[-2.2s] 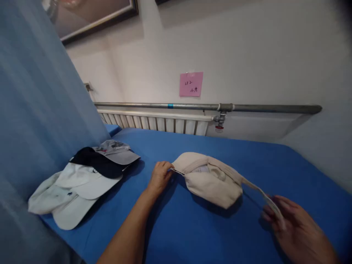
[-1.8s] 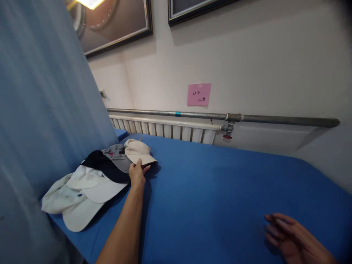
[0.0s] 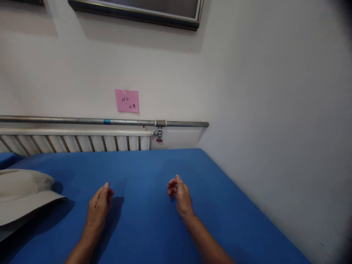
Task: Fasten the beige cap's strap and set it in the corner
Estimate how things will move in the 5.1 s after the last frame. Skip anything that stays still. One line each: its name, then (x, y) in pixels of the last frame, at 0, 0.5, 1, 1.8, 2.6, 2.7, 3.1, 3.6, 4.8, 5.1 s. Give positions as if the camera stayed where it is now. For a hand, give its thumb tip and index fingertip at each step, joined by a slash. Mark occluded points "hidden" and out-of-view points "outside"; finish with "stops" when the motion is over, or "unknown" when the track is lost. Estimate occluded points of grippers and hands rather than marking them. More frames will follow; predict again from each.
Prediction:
beige baseball cap: (25, 192) (25, 192) (25, 192) (7, 194) (151, 216) (150, 218) (143, 239) (151, 248) outside outside
right hand: (177, 174)/(169, 184) (186, 169)/(173, 184) (179, 169)/(171, 189) (157, 195)/(156, 199) unknown

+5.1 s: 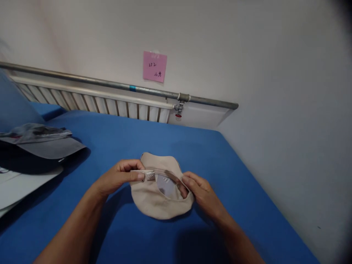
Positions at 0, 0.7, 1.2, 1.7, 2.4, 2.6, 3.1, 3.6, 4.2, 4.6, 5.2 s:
beige baseball cap: (161, 187) (161, 189) (163, 189) (159, 189) (160, 191) (160, 192) (161, 192) (160, 192) (161, 193) (162, 194) (165, 196)
left hand: (145, 175)/(143, 177) (154, 181)/(150, 186) (155, 184)/(152, 188) (152, 187)/(154, 184) (155, 186)/(152, 181) (154, 185)/(153, 181) (157, 185)/(153, 183) (157, 183)/(155, 180) (157, 179)/(156, 179) (160, 180)/(159, 181) (161, 189)/(160, 182)
right hand: (183, 174)/(179, 184) (203, 191)/(199, 190) (207, 185)/(204, 188) (178, 189)/(177, 187) (169, 186)/(169, 186) (170, 187)/(169, 186) (170, 187)/(168, 187) (168, 185)/(166, 186) (165, 187)/(165, 186) (167, 191)/(168, 186) (171, 194)/(172, 188)

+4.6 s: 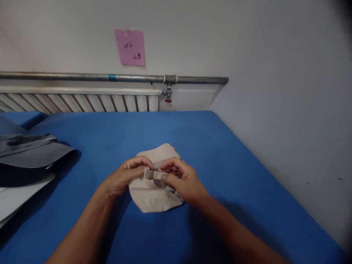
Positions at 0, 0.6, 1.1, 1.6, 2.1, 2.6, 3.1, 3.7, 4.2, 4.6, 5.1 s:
beige baseball cap: (155, 180) (158, 182) (160, 183) (161, 183) (164, 182) (163, 184) stops
left hand: (151, 168)/(151, 169) (154, 176)/(152, 169) (156, 179)/(152, 172) (158, 180)/(153, 175) (157, 176)/(153, 174) (142, 167)/(145, 173) (154, 185)/(147, 180) (151, 187)/(147, 182) (150, 188)/(147, 184) (147, 188)/(150, 176) (149, 185)/(151, 176)
right hand: (160, 177)/(161, 172) (164, 179)/(164, 173) (162, 179)/(163, 177) (164, 181)/(163, 182) (156, 188)/(152, 178) (156, 186)/(156, 180) (156, 192)/(155, 182) (155, 193)/(164, 189) (155, 195)/(165, 193) (162, 183)/(157, 176) (160, 186)/(153, 180)

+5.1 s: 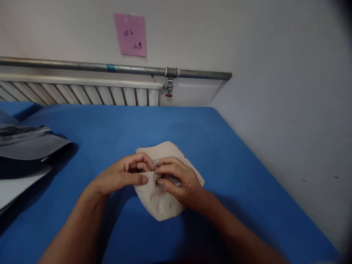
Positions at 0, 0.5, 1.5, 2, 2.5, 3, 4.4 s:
left hand: (149, 180)/(151, 171) (151, 182)/(153, 172) (151, 199)/(144, 199) (152, 192)/(162, 182) (154, 179)/(161, 167) (157, 173)/(160, 162) (160, 170)/(158, 164)
right hand: (160, 181)/(154, 175) (161, 186)/(158, 183) (162, 197)/(155, 189) (161, 192)/(153, 196) (159, 187)/(156, 188) (164, 178)/(163, 180) (164, 173)/(161, 177)

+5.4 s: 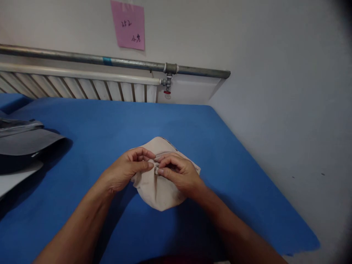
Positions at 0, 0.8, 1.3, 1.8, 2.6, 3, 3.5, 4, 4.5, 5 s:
left hand: (156, 164)/(153, 157) (157, 167)/(150, 163) (154, 165)/(148, 162) (146, 170)/(147, 164) unknown
right hand: (159, 170)/(160, 171) (161, 171)/(160, 173) (159, 172)/(158, 167) (159, 178)/(159, 177) (162, 180)/(161, 182) (160, 187)/(162, 183) (164, 179)/(164, 179) (165, 176)/(166, 177) stops

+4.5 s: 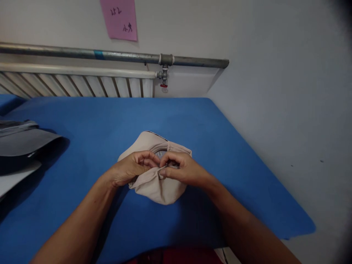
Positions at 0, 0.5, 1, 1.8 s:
left hand: (159, 169)/(159, 164) (160, 169)/(158, 164) (155, 160)/(155, 161) (160, 172)/(154, 177)
right hand: (160, 173)/(162, 170) (160, 170)/(162, 168) (164, 163)/(163, 164) (169, 162)/(170, 162)

